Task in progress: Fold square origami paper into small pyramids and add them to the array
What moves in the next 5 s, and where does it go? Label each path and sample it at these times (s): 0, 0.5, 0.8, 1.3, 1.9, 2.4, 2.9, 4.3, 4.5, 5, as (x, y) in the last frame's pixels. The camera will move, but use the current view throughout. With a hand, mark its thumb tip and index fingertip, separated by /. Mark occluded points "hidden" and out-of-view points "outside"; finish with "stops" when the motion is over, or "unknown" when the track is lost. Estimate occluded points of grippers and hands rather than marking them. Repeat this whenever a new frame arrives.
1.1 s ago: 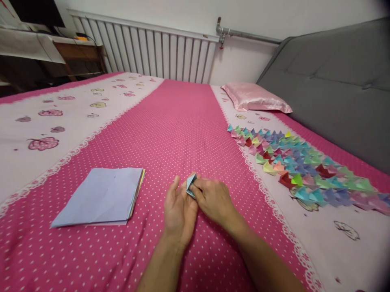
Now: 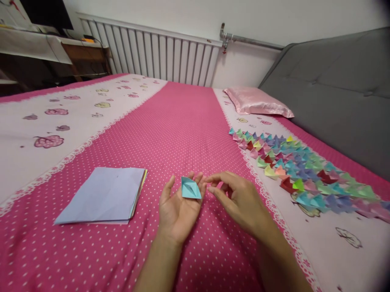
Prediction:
light blue origami pyramid: (191, 189) (186, 187) (193, 172) (235, 155) (241, 152) (245, 150) stops
lavender origami paper sheet: (107, 194) (107, 194) (107, 194) (107, 194) (107, 194) (107, 194) (107, 194) (181, 170) (207, 191) (214, 202)
left hand: (177, 177)/(190, 174) (176, 177)/(190, 172) (183, 178)/(190, 174) (185, 181)/(191, 178) (185, 184)/(189, 180) (193, 182)/(194, 181) (206, 212)/(214, 207) (198, 205)/(203, 197) (198, 197)/(201, 189) (211, 197)/(208, 179)
right hand: (211, 188)/(205, 185) (203, 197)/(195, 197) (209, 178)/(203, 177) (245, 159)/(240, 158) unknown

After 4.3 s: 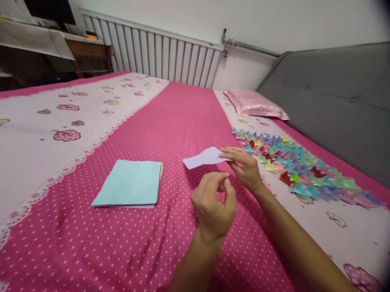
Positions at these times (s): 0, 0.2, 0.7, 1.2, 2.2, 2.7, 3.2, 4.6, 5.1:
lavender origami paper sheet: (205, 157) (220, 178) (221, 184) (208, 177) (205, 188) (221, 153) (220, 155) (216, 173) (222, 174)
left hand: (226, 182)/(230, 175) (223, 178)/(225, 172) (225, 185)/(221, 170) (223, 192)/(218, 176) (220, 139)/(211, 139) (219, 144)/(209, 142) (221, 149)/(211, 144) (223, 168)/(214, 157) (216, 157)/(207, 164)
right hand: (228, 160)/(219, 156) (240, 191)/(231, 188) (238, 179)/(229, 162) (214, 175)/(207, 165) (226, 169)/(220, 163) (235, 161)/(237, 159) (237, 162)/(238, 154) (224, 166)/(227, 158) (248, 155)/(245, 154)

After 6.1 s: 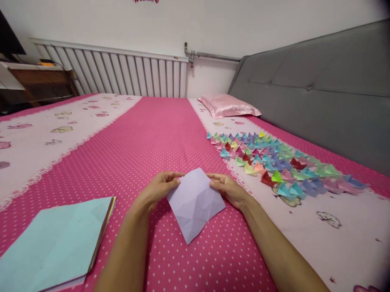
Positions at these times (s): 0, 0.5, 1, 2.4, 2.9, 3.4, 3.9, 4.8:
lavender origami paper sheet: (195, 202) (200, 188) (193, 185) (196, 190) (196, 190) (197, 188) (195, 178) (194, 175)
left hand: (185, 180)/(185, 177) (196, 185)/(194, 172) (199, 196)/(197, 179) (178, 210)/(174, 179) (167, 198)/(181, 179) (180, 194)/(184, 185) (185, 186)/(179, 193) (201, 192)/(198, 175)
right hand: (211, 183)/(203, 177) (208, 181)/(210, 173) (191, 193)/(189, 177) (213, 187)/(212, 169) (218, 192)/(208, 177) (211, 188)/(206, 183) (209, 181)/(212, 188) (194, 190)/(189, 172)

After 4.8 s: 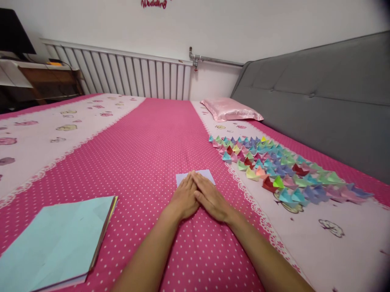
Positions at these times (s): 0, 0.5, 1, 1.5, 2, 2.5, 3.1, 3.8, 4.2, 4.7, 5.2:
lavender origami paper sheet: (196, 178) (194, 181) (191, 184) (190, 181) (193, 181) (198, 178) (204, 178) (195, 178) (195, 178) (204, 186) (206, 199)
left hand: (203, 195)/(200, 177) (200, 197)/(192, 178) (199, 198)/(180, 176) unknown
right hand: (196, 193)/(191, 174) (194, 194)/(194, 178) (198, 194)/(201, 177) (205, 187)/(203, 174) (214, 187)/(205, 175) (209, 179)/(206, 178) (213, 176)/(213, 172) (207, 186)/(203, 181) (205, 188)/(202, 184) (216, 175)/(214, 175) (213, 176)/(211, 166)

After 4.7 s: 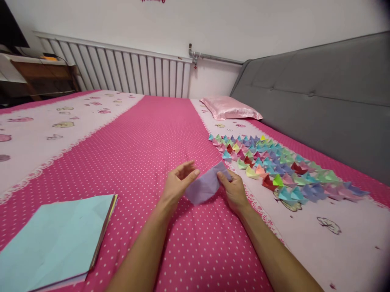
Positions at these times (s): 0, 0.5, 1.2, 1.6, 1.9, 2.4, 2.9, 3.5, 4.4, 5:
lavender origami paper sheet: (205, 184) (207, 197) (197, 176) (195, 171) (195, 170) (198, 168) (197, 167) (195, 166) (205, 171) (209, 178)
left hand: (200, 170)/(194, 161) (215, 194)/(215, 195) (196, 172)/(202, 171) (198, 176)/(200, 171) (200, 178)/(203, 174) (209, 180)/(207, 177) (206, 178)/(206, 176) (200, 176)/(202, 177) (200, 175)/(201, 185) (202, 179)/(207, 170)
right hand: (218, 173)/(215, 173) (215, 174)/(212, 164) (206, 186)/(201, 182) (209, 183)/(205, 178) (209, 186)/(202, 180) (206, 182)/(205, 183) (212, 177)/(220, 173) (215, 174)/(216, 169) (213, 175)/(212, 176) (214, 178)/(216, 161)

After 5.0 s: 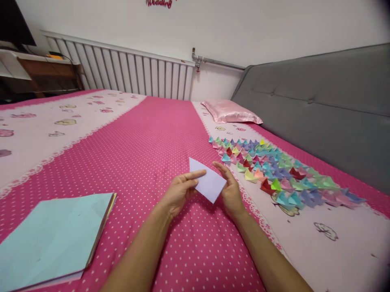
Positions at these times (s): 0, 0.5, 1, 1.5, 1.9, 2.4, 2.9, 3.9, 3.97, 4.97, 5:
lavender origami paper sheet: (207, 180) (202, 176) (200, 173) (203, 172) (201, 174) (200, 172) (210, 181) (209, 191) (209, 191) (209, 183) (209, 183)
left hand: (201, 181)/(206, 172) (194, 188)/(203, 170) (207, 189)/(208, 175) (206, 182)/(191, 161) (207, 184)/(204, 186) (201, 179)/(203, 179) (205, 183)/(202, 189) (206, 188)/(206, 193) (205, 187)/(206, 193) (217, 190)/(207, 175) (215, 189)/(208, 175)
right hand: (212, 180)/(215, 163) (208, 186)/(204, 182) (208, 183)/(205, 183) (212, 179)/(220, 167) (220, 174)/(217, 174) (223, 176)/(216, 172) (224, 173)/(212, 170) (215, 180)/(212, 177) (215, 181)/(211, 176) (211, 189)/(207, 179) (211, 189)/(206, 178)

